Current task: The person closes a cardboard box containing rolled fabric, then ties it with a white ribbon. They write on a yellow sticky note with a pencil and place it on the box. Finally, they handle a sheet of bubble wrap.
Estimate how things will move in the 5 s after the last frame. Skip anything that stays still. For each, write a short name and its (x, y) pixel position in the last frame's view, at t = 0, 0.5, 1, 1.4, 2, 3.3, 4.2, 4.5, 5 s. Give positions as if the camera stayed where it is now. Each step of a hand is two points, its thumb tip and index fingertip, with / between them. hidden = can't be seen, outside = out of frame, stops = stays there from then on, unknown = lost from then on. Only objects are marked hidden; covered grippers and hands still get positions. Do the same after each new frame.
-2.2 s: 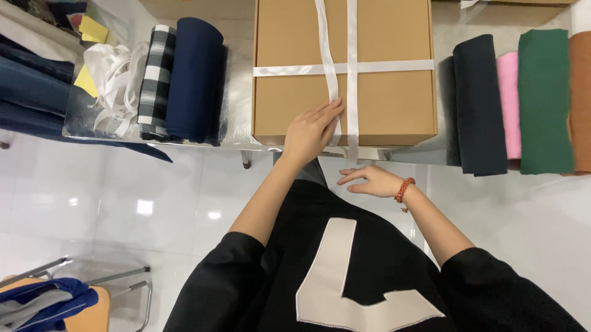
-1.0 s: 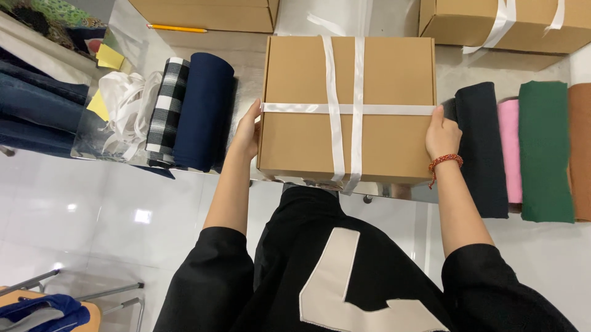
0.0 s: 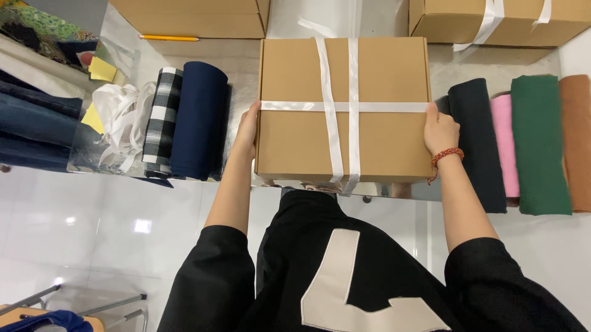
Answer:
white ribbon: (343, 107) (343, 107) (342, 106) (342, 106) (343, 105) (347, 102) (343, 111) (337, 107) (332, 94)
left hand: (264, 97)/(260, 108) (267, 91)/(268, 112) (314, 114)/(294, 97) (337, 133)/(326, 121) (336, 132)/(328, 127) (341, 133)/(331, 128) (337, 129)/(332, 127) (336, 116)/(335, 112) (331, 115)/(332, 119)
right hand: (430, 102)/(425, 119) (433, 104)/(427, 121) (418, 75)/(414, 60) (364, 45)/(354, 39) (356, 40)/(348, 41) (357, 110)/(358, 104) (365, 139)/(360, 138) (337, 90)/(334, 85) outside

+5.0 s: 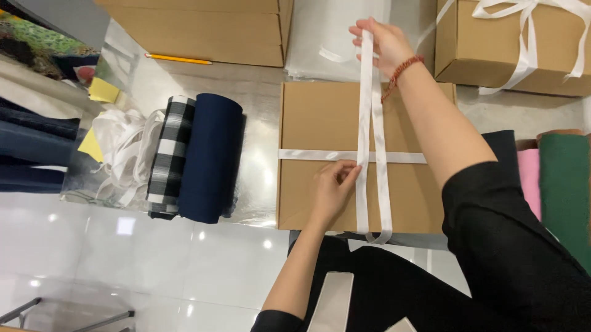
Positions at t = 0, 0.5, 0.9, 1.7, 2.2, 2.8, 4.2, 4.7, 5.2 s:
white ribbon: (369, 157) (371, 157) (372, 160) (374, 175) (384, 185) (381, 174) (379, 169) (376, 162) (381, 169)
left hand: (359, 168)/(359, 170) (359, 165)/(359, 167) (357, 163)/(355, 159) (365, 163)/(363, 162) (355, 159)/(359, 168) (366, 200)/(363, 194) (346, 150)/(351, 144) (366, 117)/(358, 116) (368, 103)/(363, 111)
right hand: (366, 17)/(355, 24) (379, 43)/(378, 29) (391, 125)/(383, 125) (389, 168)/(382, 157) (382, 200)/(367, 199) (376, 170)/(371, 155) (376, 193)/(363, 185) (370, 161)/(367, 154) (381, 76)/(380, 57)

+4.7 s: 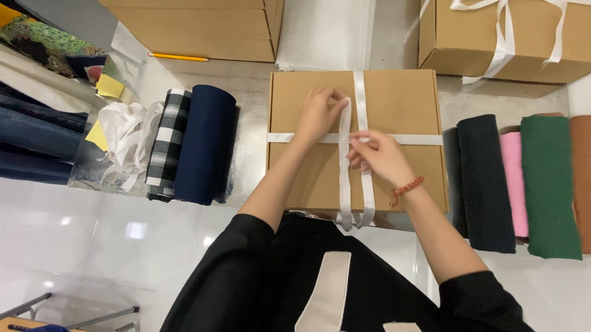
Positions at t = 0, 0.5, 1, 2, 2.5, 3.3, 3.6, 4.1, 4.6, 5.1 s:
left hand: (348, 101)/(341, 101) (349, 86)/(344, 95) (330, 46)/(319, 26) (374, 147)/(362, 148) (364, 72)/(362, 76) (323, 106)/(326, 101) (338, 124)/(345, 120) (342, 139)/(344, 138) (353, 146)/(352, 139) (347, 139)/(346, 144)
right hand: (351, 141)/(349, 136) (355, 57)/(355, 41) (341, 51)/(339, 58) (381, 158)/(380, 163) (363, 196)/(379, 200) (377, 59)/(378, 61) (365, 74)/(369, 81) (373, 66)/(376, 76) (361, 81)/(363, 90) (363, 86)/(365, 92)

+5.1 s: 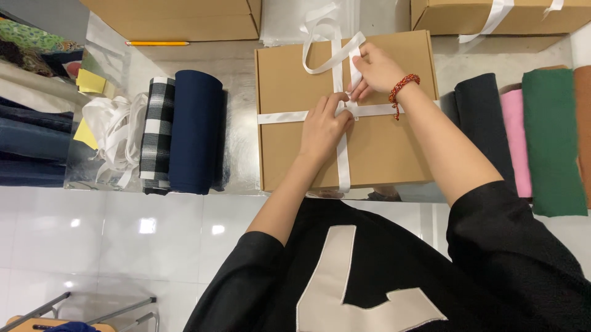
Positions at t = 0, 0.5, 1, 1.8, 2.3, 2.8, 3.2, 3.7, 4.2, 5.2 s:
left hand: (342, 117)/(340, 122) (346, 121)/(341, 123) (350, 121)/(346, 126) (356, 162)/(364, 157) (339, 154)/(330, 132) (338, 147)/(325, 138) (340, 146)/(341, 146) (323, 152)/(338, 131) (354, 129)/(343, 128) (349, 132)/(352, 144)
right hand: (354, 57)/(356, 64) (342, 81)/(351, 74) (353, 93)/(356, 80) (371, 193)/(359, 200) (349, 219)/(343, 223) (366, 203)/(358, 196) (348, 97)/(349, 92) (319, 67)/(330, 70) (321, 63)/(328, 65) (334, 47)/(336, 54)

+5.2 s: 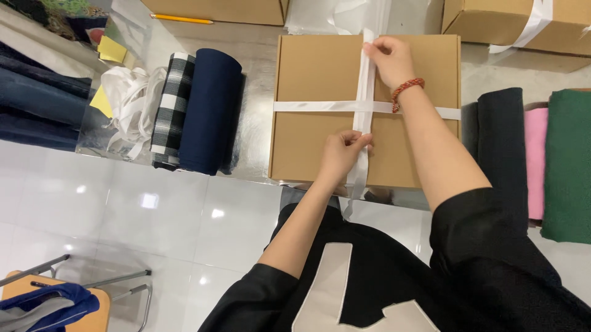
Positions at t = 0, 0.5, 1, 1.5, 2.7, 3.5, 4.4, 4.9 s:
brown cardboard box: (368, 110) (368, 110) (368, 110) (368, 110) (368, 110) (368, 110) (366, 118) (361, 148)
white ribbon: (365, 107) (364, 111) (364, 121) (363, 120) (360, 120) (360, 120) (364, 116) (356, 152)
left hand: (370, 135)/(371, 148) (340, 127)/(354, 108) (336, 131)/(356, 126) (334, 131)/(357, 122) (324, 130)/(354, 116) (329, 129)/(351, 115) (360, 70)/(366, 77) (356, 127)/(359, 138)
right hand: (365, 45)/(366, 53) (428, 89)/(423, 91) (470, 141)/(487, 122) (406, 136)/(413, 128) (468, 210)/(490, 210) (405, 153)/(400, 149) (420, 88)/(414, 101) (388, 133)/(384, 145)

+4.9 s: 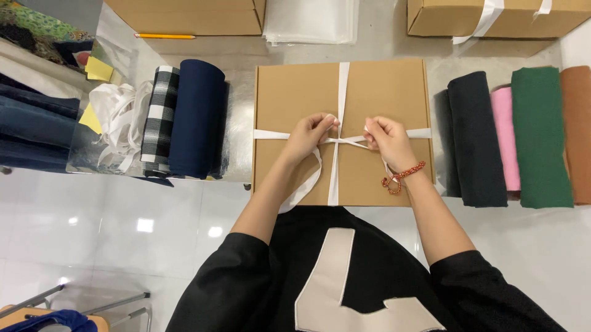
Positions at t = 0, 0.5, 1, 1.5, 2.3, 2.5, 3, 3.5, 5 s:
white ribbon: (339, 140) (340, 141) (338, 145) (339, 145) (343, 146) stops
left hand: (335, 115)/(339, 125) (343, 133)/(349, 134) (343, 145)/(350, 138) (352, 141)/(356, 137) (351, 144)/(353, 139) (349, 144)/(353, 139) (347, 146)/(343, 134) (349, 154)/(355, 149) (324, 150)/(329, 149)
right hand: (367, 119)/(364, 131) (344, 139)/(340, 131) (342, 144)/(333, 133) (345, 153)/(335, 135) (350, 153)/(359, 140) (350, 154)/(353, 132) (350, 155)/(349, 133) (355, 156)/(355, 141) (369, 141)/(367, 140)

